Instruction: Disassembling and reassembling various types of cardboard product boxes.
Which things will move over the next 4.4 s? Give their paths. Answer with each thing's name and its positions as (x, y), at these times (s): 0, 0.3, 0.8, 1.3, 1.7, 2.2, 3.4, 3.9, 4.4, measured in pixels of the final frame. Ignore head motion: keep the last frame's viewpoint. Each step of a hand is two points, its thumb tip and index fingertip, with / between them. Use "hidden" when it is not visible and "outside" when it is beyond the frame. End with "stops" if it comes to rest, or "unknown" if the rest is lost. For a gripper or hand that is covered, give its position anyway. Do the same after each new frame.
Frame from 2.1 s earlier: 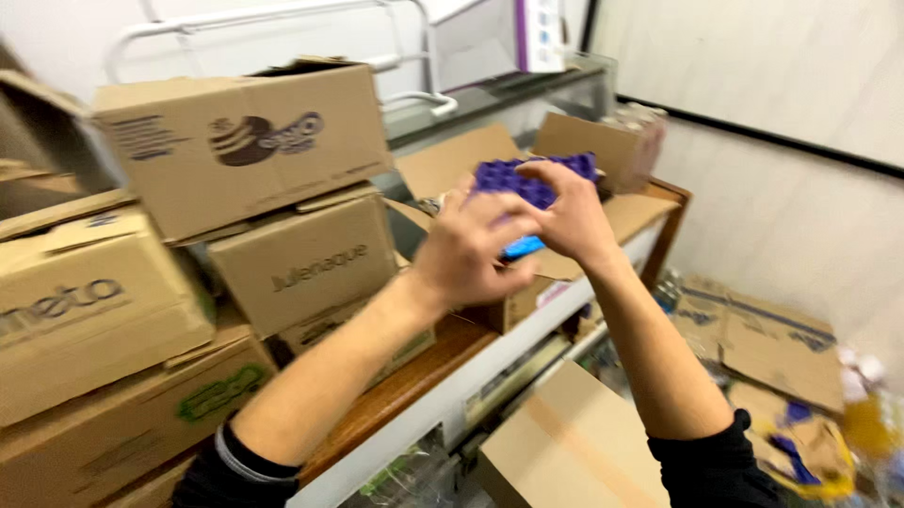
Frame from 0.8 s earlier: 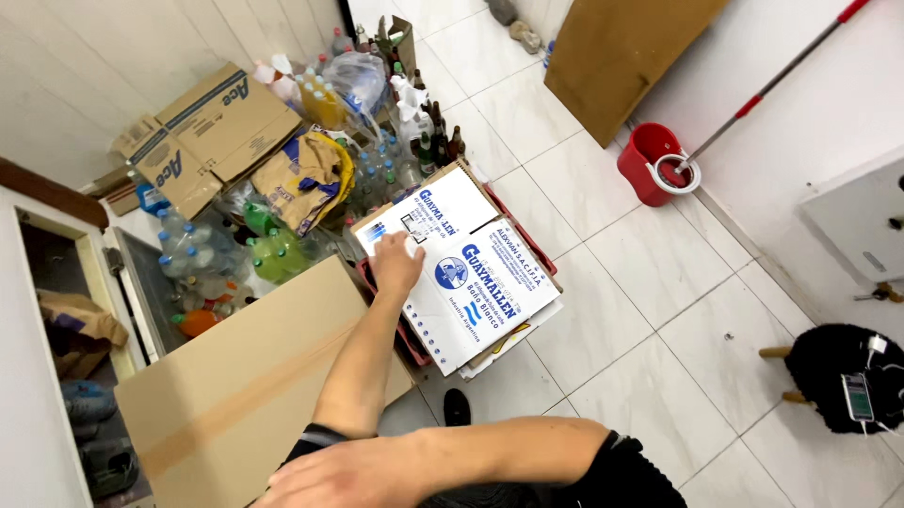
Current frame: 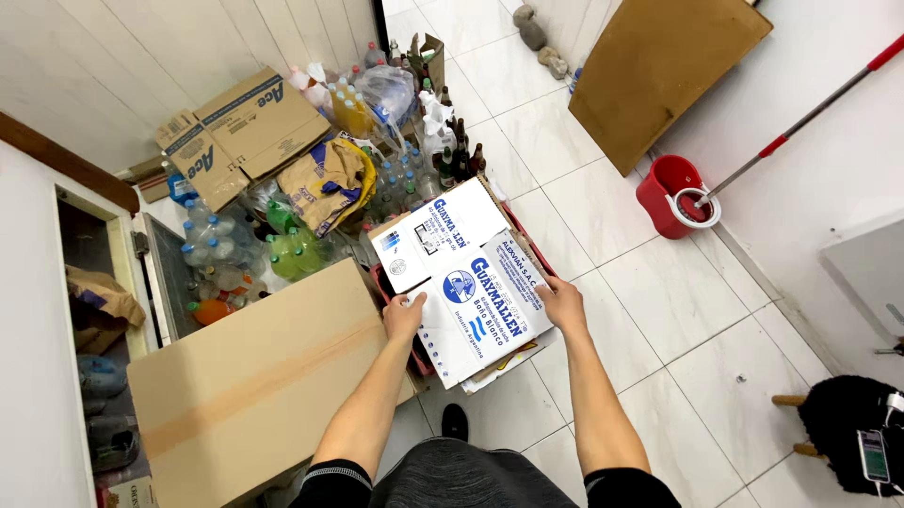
white and blue Guaymallen cardboard box: (460, 279) (404, 247) (218, 331) (212, 375) (235, 351) (253, 331) (237, 343) (234, 347) (259, 343)
left hand: (426, 292)/(406, 298) (381, 274)/(359, 274) (183, 363)/(161, 359) (161, 375)/(140, 367) (144, 403)/(105, 357) (243, 365)/(222, 301) (164, 371)/(173, 346) (189, 392)/(179, 361) (250, 350)/(245, 330)
right hand: (532, 290)/(535, 281) (489, 290)/(486, 278) (323, 356)/(332, 340) (279, 363)/(288, 348) (336, 302)/(342, 280) (328, 292)/(332, 263) (228, 383)/(231, 346) (238, 395)/(232, 358) (235, 399)/(227, 360)

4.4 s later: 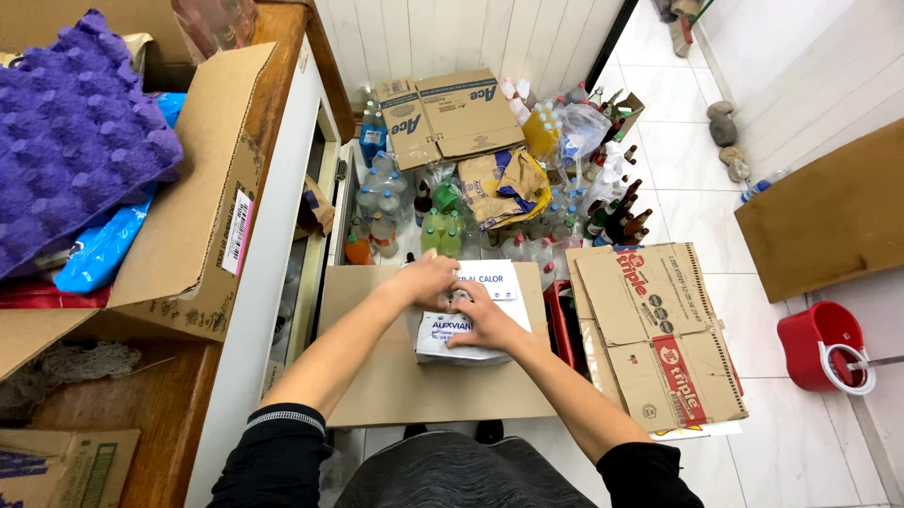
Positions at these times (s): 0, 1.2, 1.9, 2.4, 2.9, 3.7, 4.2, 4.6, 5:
white and blue Guaymallen cardboard box: (470, 310) (472, 292) (464, 314) (468, 315) (465, 317) (449, 332) (450, 336) stops
left hand: (449, 311)/(450, 291) (385, 294)/(411, 295) (455, 334)/(441, 317) (457, 345)/(459, 296) (456, 350)/(464, 295) (378, 362)/(401, 330) (408, 354)/(412, 335) (420, 366)/(419, 366) (444, 355)/(443, 352)
right hand: (445, 349)/(452, 313) (561, 282)/(532, 285) (515, 317)/(519, 300) (519, 327)/(521, 318) (487, 352)/(485, 326) (457, 358)/(445, 324) (451, 368)/(444, 319) (436, 356)/(450, 320) (447, 350)/(451, 320)

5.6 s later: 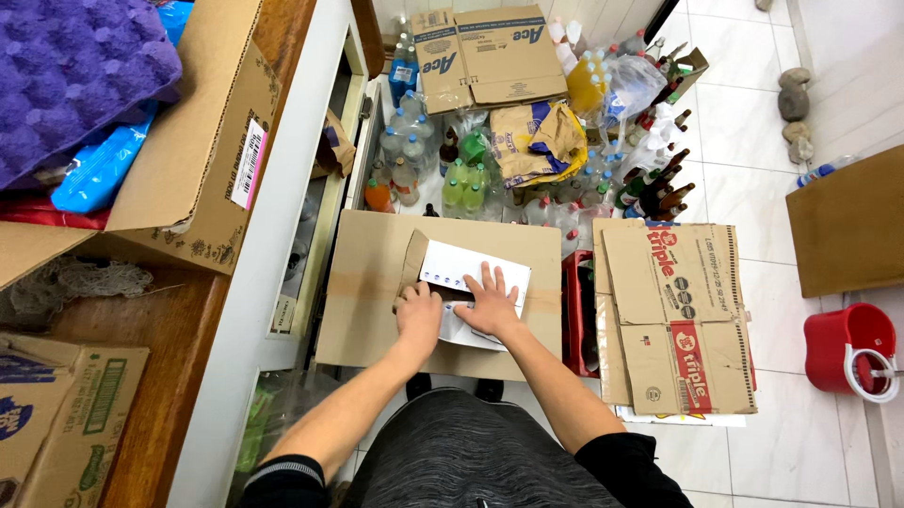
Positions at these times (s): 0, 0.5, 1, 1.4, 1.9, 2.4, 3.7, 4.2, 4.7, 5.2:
white and blue Guaymallen cardboard box: (469, 292) (469, 292) (466, 296) (466, 295) (466, 309) (464, 309) (476, 282) (467, 271) (305, 483) outside
left hand: (428, 311)/(428, 307) (435, 334)/(429, 319) (440, 332)/(434, 323) (427, 317)/(426, 314) (427, 327)/(424, 303) (420, 334)/(421, 323) (427, 277)/(403, 266) (414, 327)/(386, 320) outside outside
right hand: (455, 309)/(465, 277) (456, 309)/(465, 277) (460, 313)/(467, 279) (474, 334)/(473, 322) (472, 346)/(469, 335) (478, 352)/(471, 345) (519, 273)/(528, 259) (545, 240)/(519, 230) (392, 402)/(326, 373) outside

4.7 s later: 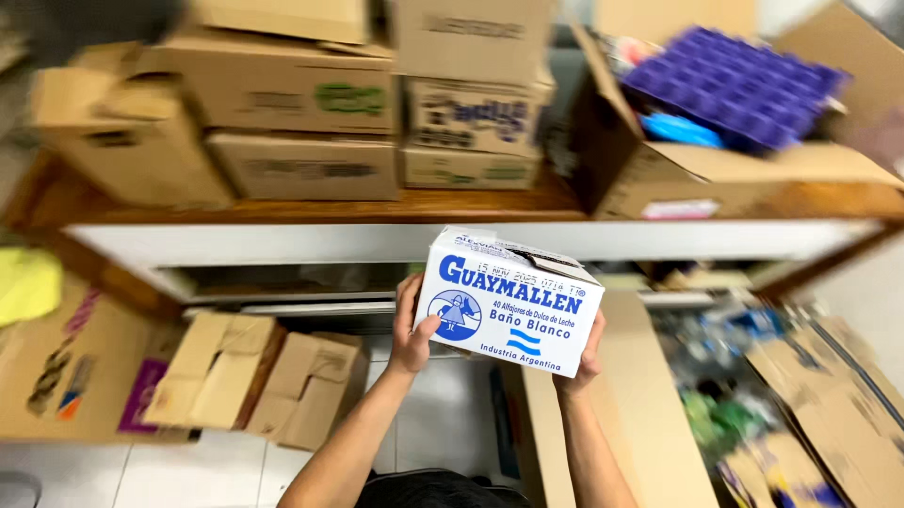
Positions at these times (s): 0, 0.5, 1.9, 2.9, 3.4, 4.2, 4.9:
white and blue Guaymallen cardboard box: (511, 301) (258, 254) outside (82, 21) (81, 22) hidden hidden
left hand: (438, 317)/(425, 276) (192, 302)/(160, 268) outside (51, 76)/outside (47, 71)/outside (410, 329)/(416, 310) outside
right hand: (586, 352)/(585, 297) (355, 284)/(356, 218) (138, 15)/outside (181, 82)/(162, 7) (178, 84)/(168, 4) (475, 429)/(494, 412) outside

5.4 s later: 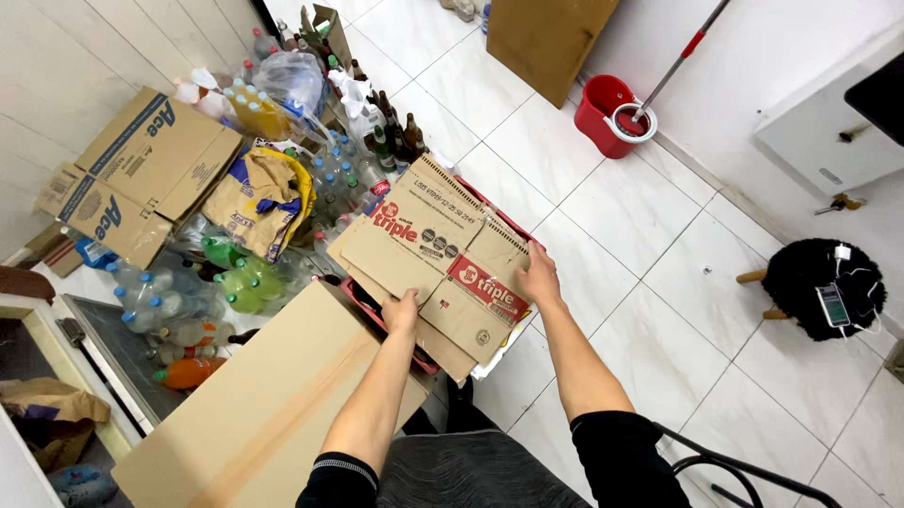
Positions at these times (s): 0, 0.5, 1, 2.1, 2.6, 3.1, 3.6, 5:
brown cardboard box with red Triple label: (441, 264) (432, 263) (375, 256) (211, 487) (236, 446) (255, 418) (285, 413) (263, 415)
left hand: (418, 286)/(396, 294) (400, 283)/(391, 278) (328, 327)/(326, 308) outside outside (207, 490)/(193, 466) (293, 498)/(277, 479) (290, 433)/(253, 392)
right hand: (516, 269)/(529, 241) (500, 264)/(517, 242) (500, 237)/(494, 231) (278, 426)/(282, 418) (314, 334)/(325, 333) (294, 372)/(305, 318) (298, 349)/(279, 346) (292, 447)/(306, 415)

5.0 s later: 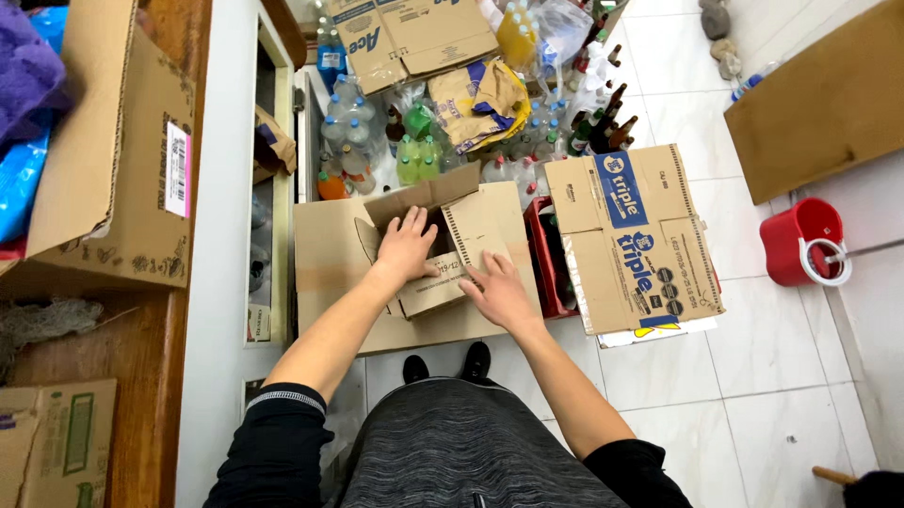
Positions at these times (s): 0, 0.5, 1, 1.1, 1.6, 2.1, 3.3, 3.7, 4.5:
brown cardboard box with red Triple label: (438, 247) (437, 258) (435, 257) (438, 257) (443, 259) (456, 258) (444, 257) (445, 260) (434, 271)
left hand: (439, 275)/(434, 228) (383, 258)/(356, 217) (375, 267)/(386, 248) (397, 279)/(392, 252) (414, 273)/(397, 249) (432, 255)/(435, 218) (420, 280)/(416, 265) (431, 282)/(420, 230) (396, 278)/(380, 242)
right hand: (459, 280)/(468, 270) (470, 240)/(438, 201) (425, 308)/(417, 266) (428, 307)/(421, 263) (439, 315)/(438, 284) (431, 298)/(427, 254) (505, 241)/(504, 230) (516, 248)/(511, 237) (457, 270)/(445, 253)

